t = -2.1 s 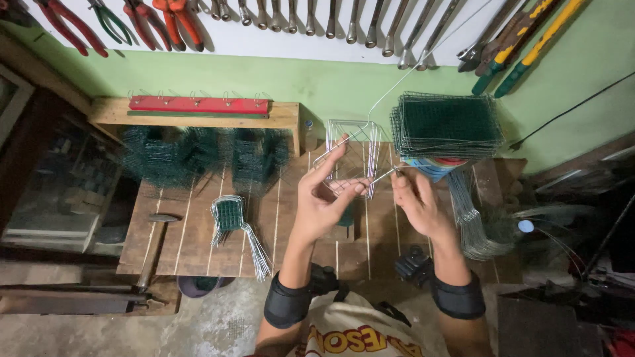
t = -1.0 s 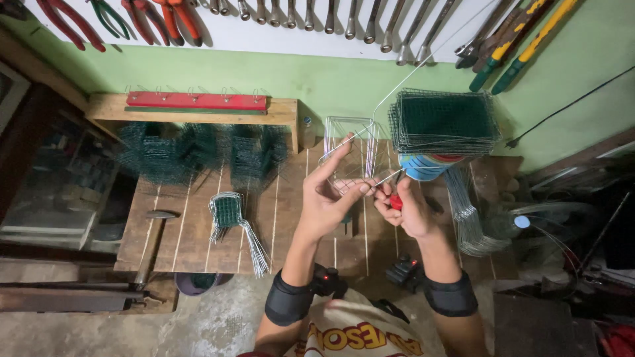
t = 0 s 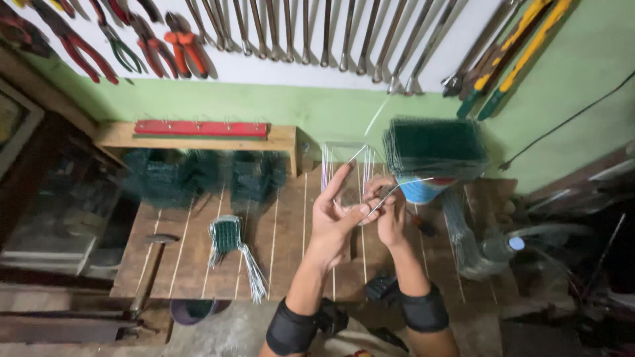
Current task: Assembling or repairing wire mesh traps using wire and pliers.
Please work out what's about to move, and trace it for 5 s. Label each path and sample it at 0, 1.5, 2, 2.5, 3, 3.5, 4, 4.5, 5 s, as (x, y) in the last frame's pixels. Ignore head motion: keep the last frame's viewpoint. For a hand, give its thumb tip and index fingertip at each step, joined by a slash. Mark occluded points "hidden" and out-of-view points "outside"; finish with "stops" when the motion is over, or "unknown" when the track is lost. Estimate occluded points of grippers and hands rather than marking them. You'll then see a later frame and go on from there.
red-handled needle-nose pliers: (384, 201) (398, 175) (375, 190) (371, 187) (369, 181) (371, 169) (375, 160) (376, 157) (384, 169)
small green wire mesh piece: (358, 181) (349, 163) (349, 155) (351, 158) (347, 160) (344, 161) (349, 160) (350, 151) (337, 152)
bent silver wire frame with long tail: (368, 174) (346, 161) (347, 152) (348, 157) (346, 159) (349, 164) (353, 161) (352, 157) (333, 154)
left hand: (366, 207)/(349, 167) (348, 187)/(327, 151) (337, 183)/(323, 138) (336, 183)/(331, 142) (334, 183)/(334, 148) (334, 185)/(339, 153) (337, 182)/(344, 151) (341, 178)/(337, 140) (329, 179)/(313, 141)
right hand: (394, 199)/(374, 191) (373, 169)/(372, 166) (389, 178)/(365, 182) (381, 171)/(355, 174) (378, 172)/(354, 176) (371, 173)/(367, 166) (376, 172)/(368, 159) (368, 156)/(371, 149) (365, 164)/(360, 167)

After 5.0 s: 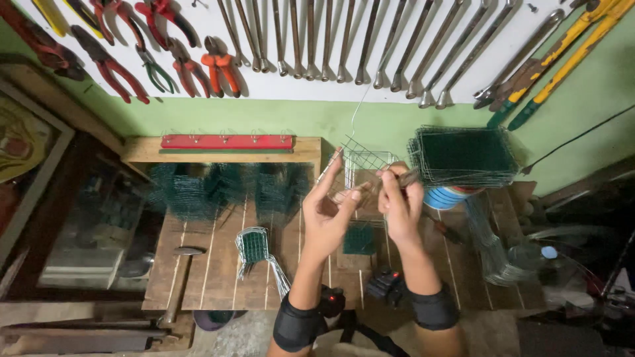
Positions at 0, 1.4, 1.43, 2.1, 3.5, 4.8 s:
red-handled needle-nose pliers: (406, 179) (466, 184) (466, 184) (438, 209) (445, 209) (445, 204)
small green wire mesh piece: (361, 165) (415, 174) (415, 175) (385, 170) (394, 166) (396, 163)
bent silver wire frame with long tail: (357, 167) (417, 192) (417, 193) (397, 189) (413, 177) (414, 174)
left hand: (355, 191)/(340, 155) (408, 200)/(406, 189) (406, 200)/(405, 191) (383, 195)/(377, 181) (397, 192)/(394, 183) (400, 187)/(398, 180)
right hand: (388, 175)/(382, 178) (449, 172)/(444, 159) (448, 172)/(443, 159) (412, 200)/(414, 186) (422, 200)/(430, 173) (417, 195)/(427, 186)

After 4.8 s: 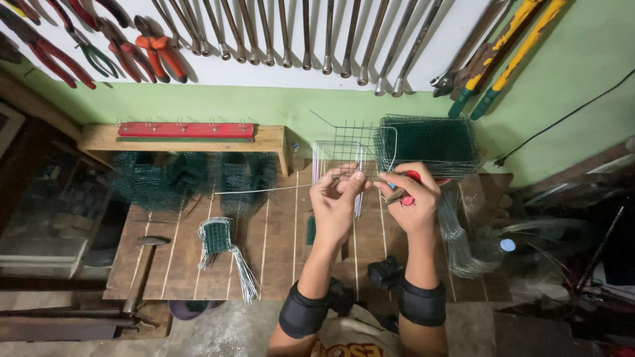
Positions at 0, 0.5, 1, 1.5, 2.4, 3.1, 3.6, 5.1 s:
red-handled needle-nose pliers: (403, 193) (397, 191) (408, 188) (411, 184) (416, 179) (390, 193) (371, 198) (356, 204)
small green wire mesh piece: (355, 151) (352, 146) (352, 144) (354, 150) (353, 159) (342, 141) (327, 144) (312, 164)
bent silver wire frame with long tail: (373, 162) (372, 157) (373, 156) (375, 159) (363, 167) (355, 157) (341, 152) (314, 168)
left hand: (358, 175)/(357, 168) (357, 174)/(355, 165) (359, 175)/(356, 164) (361, 177)/(358, 167) (346, 175)/(356, 155) (353, 181)/(348, 166) (339, 181)/(328, 162) (320, 198)/(308, 180)
right hand: (377, 184)/(385, 174) (386, 180)/(381, 176) (380, 181)/(383, 183) (383, 183)/(380, 182) (401, 171)/(393, 162) (372, 181)/(371, 172) (356, 182)/(355, 176) (331, 196)/(333, 196)

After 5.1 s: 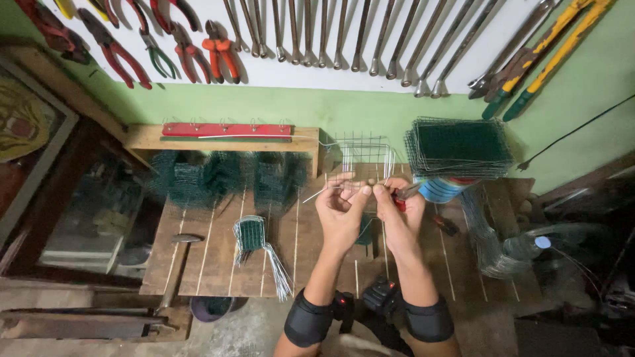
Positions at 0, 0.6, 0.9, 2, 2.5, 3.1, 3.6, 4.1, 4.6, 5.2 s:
red-handled needle-nose pliers: (403, 195) (383, 191) (372, 187) (364, 201) (391, 173) (389, 171) (377, 183) (377, 186) (387, 194) (398, 204)
bent silver wire frame with long tail: (361, 162) (352, 154) (348, 161) (347, 165) (352, 156) (351, 155) (348, 158) (351, 161) (353, 164) (358, 164)
left hand: (366, 191)/(353, 174) (357, 176)/(328, 149) (360, 181)/(330, 153) (352, 181)/(347, 167) (358, 183)/(347, 158) (356, 183)/(353, 165) (357, 187)/(349, 169) (364, 187)/(356, 173) stops
right hand: (378, 188)/(380, 188) (392, 184)/(380, 178) (374, 192)/(368, 184) (371, 186)/(363, 208) (372, 183)/(386, 166) (369, 182)/(383, 165) (367, 180)/(376, 173) (376, 188)/(371, 184) (374, 194)/(370, 199) (378, 192)/(379, 186)

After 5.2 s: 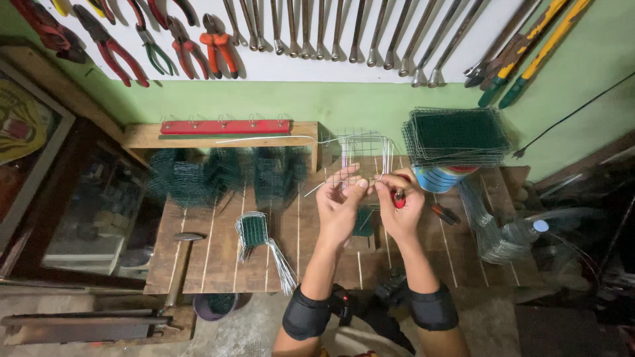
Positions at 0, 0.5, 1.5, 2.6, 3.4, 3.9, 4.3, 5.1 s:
red-handled needle-nose pliers: (399, 195) (403, 192) (406, 177) (403, 188) (406, 193) (405, 198) (403, 202) (413, 203)
small green wire mesh piece: (358, 155) (361, 158) (376, 165) (357, 150) (358, 156) (356, 156) (363, 159) (374, 161)
bent silver wire frame with long tail: (357, 157) (359, 160) (376, 167) (346, 157) (351, 162) (349, 162) (351, 165) (365, 166)
left hand: (365, 184)/(358, 168) (363, 185)/(358, 169) (343, 168)/(336, 148) (364, 181)/(358, 157) (367, 192)/(361, 165) (363, 188)/(357, 163) (365, 190)/(359, 169) (387, 187)/(376, 167)
right hand: (378, 184)/(380, 178) (379, 183)/(388, 178) (387, 175)/(386, 176) (383, 177)/(381, 185) (391, 184)/(390, 188) (387, 190)/(388, 191) (388, 195)/(387, 195) (396, 190)/(396, 185)

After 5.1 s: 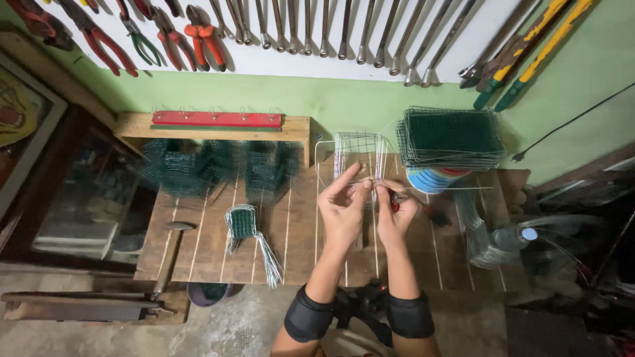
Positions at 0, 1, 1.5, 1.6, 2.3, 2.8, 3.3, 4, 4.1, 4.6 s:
red-handled needle-nose pliers: (396, 201) (414, 198) (419, 198) (420, 197) (408, 190) (375, 187) (377, 186) (376, 198) (377, 186) (402, 178)
small green wire mesh piece: (357, 158) (370, 170) (375, 176) (375, 178) (369, 172) (352, 158) (353, 164) (359, 168) (358, 162) (359, 160)
bent silver wire frame with long tail: (348, 163) (362, 168) (368, 173) (369, 176) (364, 176) (339, 165) (342, 170) (351, 174) (350, 166) (353, 164)
left hand: (368, 185)/(357, 164) (382, 190)/(373, 171) (388, 192)/(386, 182) (390, 192)/(388, 183) (378, 190)/(375, 177) (359, 181)/(348, 165) (365, 185)/(355, 169) (362, 187)/(362, 175) (361, 184)/(354, 168) (372, 189)/(363, 165)
right hand: (380, 188)/(380, 183) (394, 188)/(391, 183) (401, 188)/(400, 187) (403, 189)/(404, 188) (394, 184)/(394, 190) (375, 192)/(369, 194) (380, 188)/(366, 189) (382, 186)/(374, 207) (377, 187)/(375, 190) (379, 184)/(392, 163)

